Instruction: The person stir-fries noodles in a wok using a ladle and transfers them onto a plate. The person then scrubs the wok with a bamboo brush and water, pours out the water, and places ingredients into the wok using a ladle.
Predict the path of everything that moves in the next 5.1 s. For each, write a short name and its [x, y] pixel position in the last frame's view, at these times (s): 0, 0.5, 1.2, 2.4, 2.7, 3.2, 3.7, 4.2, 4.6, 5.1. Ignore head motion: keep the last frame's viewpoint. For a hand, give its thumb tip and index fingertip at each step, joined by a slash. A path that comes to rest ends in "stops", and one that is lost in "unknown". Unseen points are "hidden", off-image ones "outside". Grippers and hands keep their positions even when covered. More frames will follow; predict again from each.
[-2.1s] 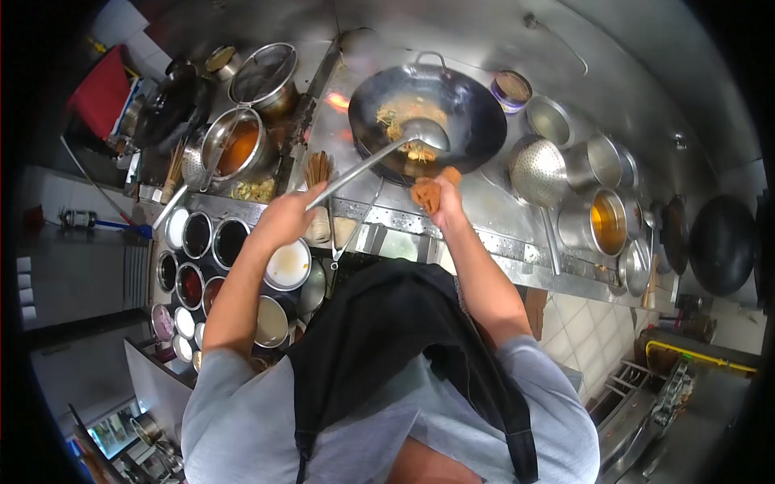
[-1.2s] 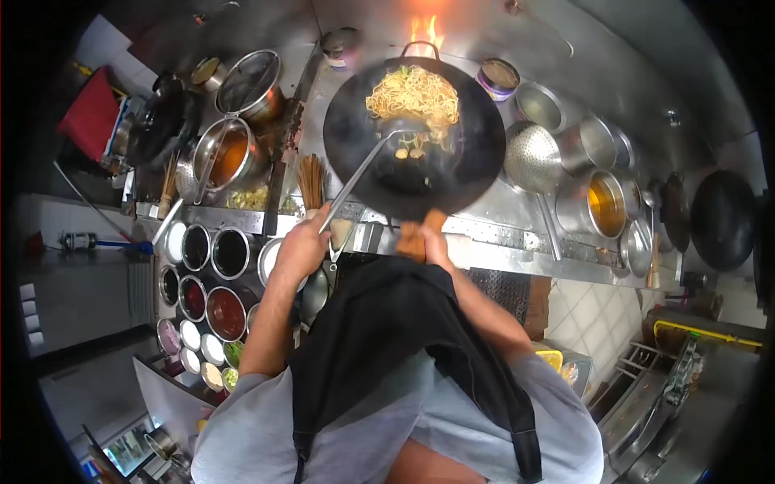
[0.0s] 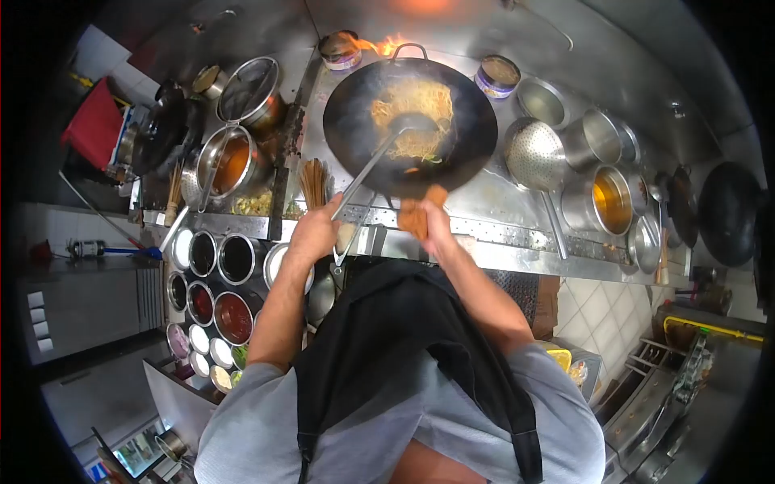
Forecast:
black wok: [411, 127] [412, 128] [414, 151] [410, 113] [409, 122] [413, 123] [414, 125] [412, 112] [410, 121] [414, 126]
long steel ladle: [372, 165] [365, 186] [367, 172] [359, 162] [357, 184] [360, 187] [366, 180] [362, 136] [368, 174] [357, 188]
orange cloth: [417, 214] [417, 208] [428, 248] [422, 185] [415, 195] [418, 198] [424, 202] [423, 183] [420, 192] [418, 199]
stir-fried noodles: [413, 115] [411, 124] [410, 103] [397, 114] [398, 120] [413, 131] [416, 129] [413, 114] [414, 132] [411, 133]
left hand: [337, 225]/[339, 195] [321, 253]/[322, 222] [327, 248]/[328, 215] [308, 212]/[318, 183] [310, 244]/[315, 214] [308, 256]/[313, 223] [318, 248]/[322, 216] [349, 193]/[340, 173] [322, 236]/[326, 204] [306, 257]/[310, 223]
right hand: [418, 203]/[409, 200] [417, 198]/[407, 197] [428, 234]/[418, 230] [421, 174]/[411, 176] [415, 180]/[405, 179] [419, 182]/[409, 183] [426, 187]/[412, 188] [422, 171]/[410, 173] [419, 178]/[409, 177] [422, 182]/[410, 184]

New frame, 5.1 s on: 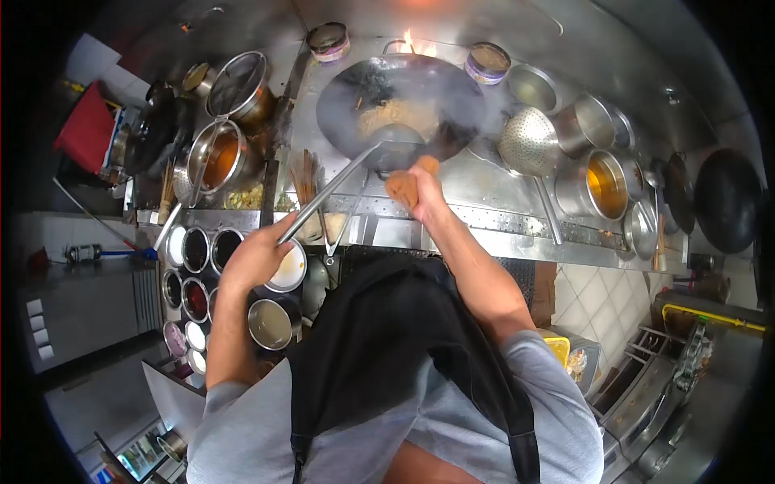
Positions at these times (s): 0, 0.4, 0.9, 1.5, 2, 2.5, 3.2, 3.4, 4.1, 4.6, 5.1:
long steel ladle: [344, 174] [344, 178] [348, 172] [355, 113] [359, 137] [350, 163] [355, 167] [360, 163] [355, 165] [350, 162] [346, 172]
orange cloth: [407, 185] [420, 215] [421, 203] [415, 171] [413, 171] [405, 215] [414, 221] [411, 180] [415, 175] [417, 200] [419, 200]
stir-fried noodles: [398, 119] [400, 104] [405, 102] [400, 100] [383, 100] [390, 95] [401, 93] [404, 112] [409, 116] [399, 111] [404, 109]
left hand: [293, 245]/[298, 211] [302, 259]/[302, 225] [307, 253]/[307, 219] [333, 170]/[328, 146] [315, 182]/[325, 155] [320, 228]/[318, 200] [317, 241]/[316, 208] [316, 226]/[317, 197] [302, 233]/[309, 202] [301, 235]/[304, 201] [301, 253]/[301, 218]
right hand: [411, 168]/[399, 170] [420, 203]/[408, 200] [421, 191]/[411, 191] [415, 157]/[402, 158] [413, 158]/[403, 159] [407, 205]/[396, 200] [415, 207]/[404, 204] [413, 165]/[401, 165] [417, 162]/[406, 162] [418, 186]/[407, 187] [421, 184]/[411, 186]

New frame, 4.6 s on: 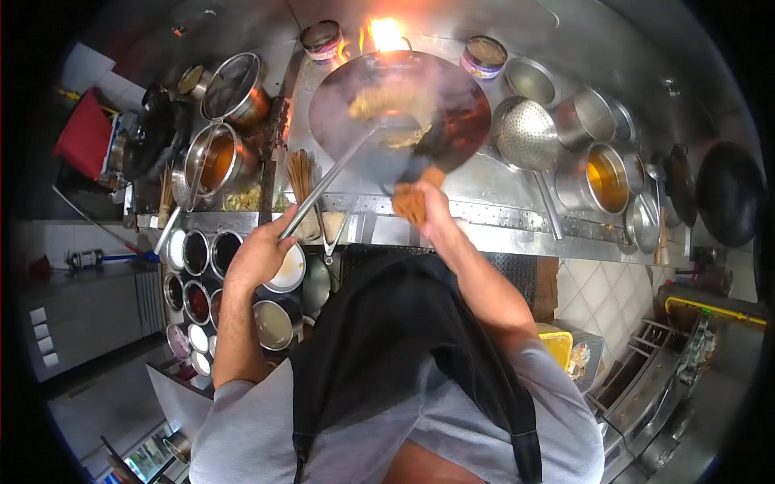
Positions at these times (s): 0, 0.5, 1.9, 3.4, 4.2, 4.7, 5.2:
black wok: [400, 116] [397, 116] [394, 93] [396, 93] [396, 112] stops
long steel ladle: [343, 162] [339, 172] [374, 122] [339, 130] [348, 159] [349, 167] [357, 166]
orange cloth: [413, 198] [415, 198] [409, 167] [407, 168] [409, 197] stops
left hand: [296, 237]/[298, 203] [297, 255]/[296, 221] [336, 172]/[344, 144] [312, 197]/[306, 171] [316, 223]/[317, 193] [308, 242]/[308, 208] [318, 234]/[318, 204]
right hand: [414, 184]/[403, 185] [417, 182]/[407, 184] [408, 155]/[397, 157] [407, 154]/[397, 155] [410, 185]/[398, 186] stops

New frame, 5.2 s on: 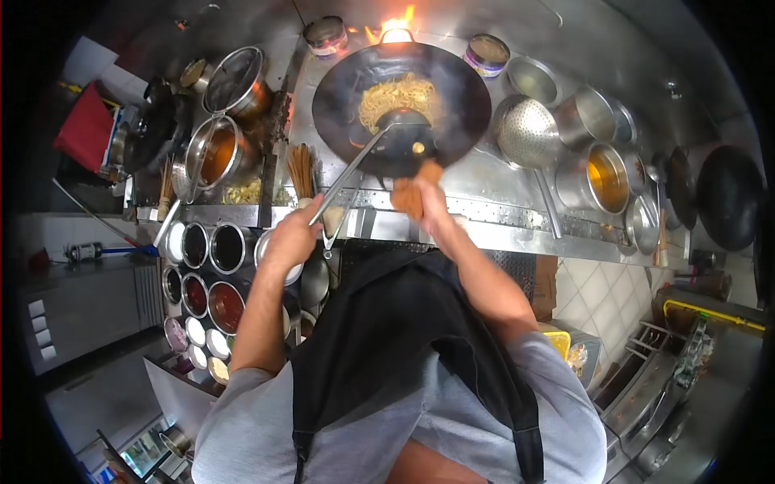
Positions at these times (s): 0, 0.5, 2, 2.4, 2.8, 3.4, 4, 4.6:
black wok: [402, 110] [401, 97] [400, 127] [401, 120] [401, 108] [412, 121] [417, 134] [409, 152]
long steel ladle: [358, 160] [327, 161] [342, 157] [350, 153] [353, 163] [335, 159] [376, 179] [407, 258]
orange cloth: [411, 194] [414, 171] [414, 228] [413, 220] [411, 190] [427, 214] [435, 231] [487, 217]
stir-fried noodles: [400, 102] [399, 104] [389, 81] [394, 83] [398, 108] [417, 122] [418, 148] [410, 169]
left hand: [317, 227]/[319, 196] [276, 231]/[280, 200] [304, 234]/[304, 201] [317, 222]/[317, 192] [311, 233]/[313, 199] [290, 244]/[289, 210] [348, 224]/[355, 217] [420, 293]/[414, 270]
right hand: [412, 181]/[400, 184] [416, 156]/[406, 157] [415, 214]/[404, 212] [413, 210]/[401, 208] [412, 175]/[402, 175] [428, 200]/[421, 196] [437, 223]/[432, 216] [482, 217]/[472, 216]

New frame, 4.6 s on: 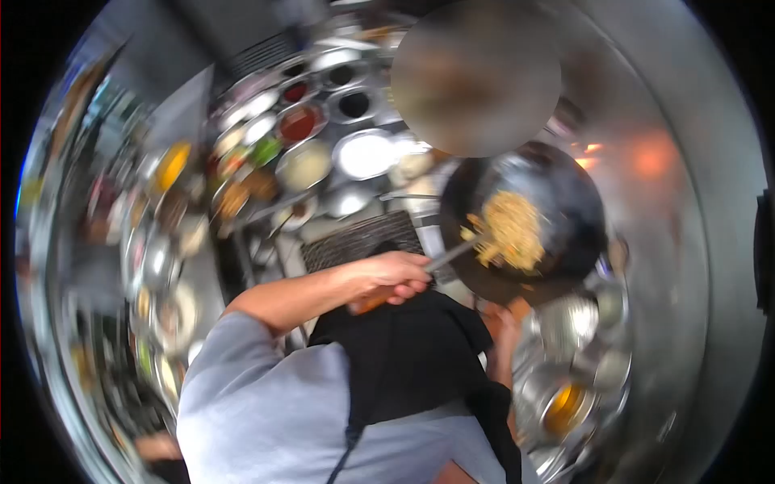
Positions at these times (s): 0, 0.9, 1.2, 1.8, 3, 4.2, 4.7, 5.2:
black wok: [523, 223] [237, 280] [198, 294] [175, 279] [156, 299] [154, 308] [153, 302] [156, 298]
long steel ladle: [451, 255] [228, 437] [214, 452] [223, 431] [180, 362] [187, 391] [214, 440] [223, 448]
orange cloth: [501, 315] [312, 366] [269, 375] [241, 347] [211, 338] [211, 353] [213, 351] [217, 353]
stir-fried noodles: [510, 230] [220, 332] [194, 364] [208, 371] [213, 384] stops
left hand: [427, 281]/[439, 268] [269, 475]/[257, 453] outside/[243, 466] [271, 454]/[255, 449] [238, 401]/[213, 398] [242, 426]/[220, 422] [264, 479]/[242, 473] outside/[251, 480]
right hand: [500, 310]/[495, 303] [303, 365]/[295, 354] [260, 372]/[251, 361] [232, 344]/[221, 331] [202, 336]/[195, 329] [202, 350]/[192, 342] [204, 348]/[194, 338] [209, 350]/[199, 339]

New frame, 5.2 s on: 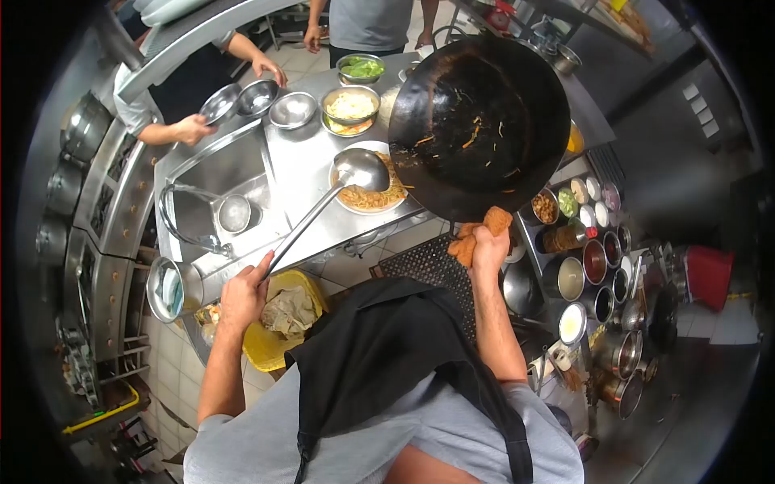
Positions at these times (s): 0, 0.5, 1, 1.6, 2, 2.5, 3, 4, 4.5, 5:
black wok: [480, 128] [507, 181] [544, 409] [533, 457] [542, 457] stops
long steel ladle: [316, 211] [469, 212] [544, 333] [587, 426] outside outside outside [577, 445] [591, 461] outside
orange cloth: [472, 238] [496, 293] [498, 444] [522, 450] [537, 441] [403, 438] [357, 435] [540, 436] [506, 455] [365, 444]
left hand: [267, 284]/[272, 252] [385, 275]/[394, 245] [470, 335]/[482, 325] [555, 395]/[563, 393] [564, 472]/[565, 481] outside outside [586, 424]/[578, 426] [579, 438]/[587, 440] outside
right hand: [478, 230]/[484, 215] [501, 284]/[501, 274] [511, 443]/[506, 433] [528, 454]/[531, 447] [541, 452]/[539, 444] [393, 455]/[400, 444] [347, 453]/[351, 440] [542, 449]/[545, 439] [510, 464]/[507, 456] [366, 457]/[367, 447]

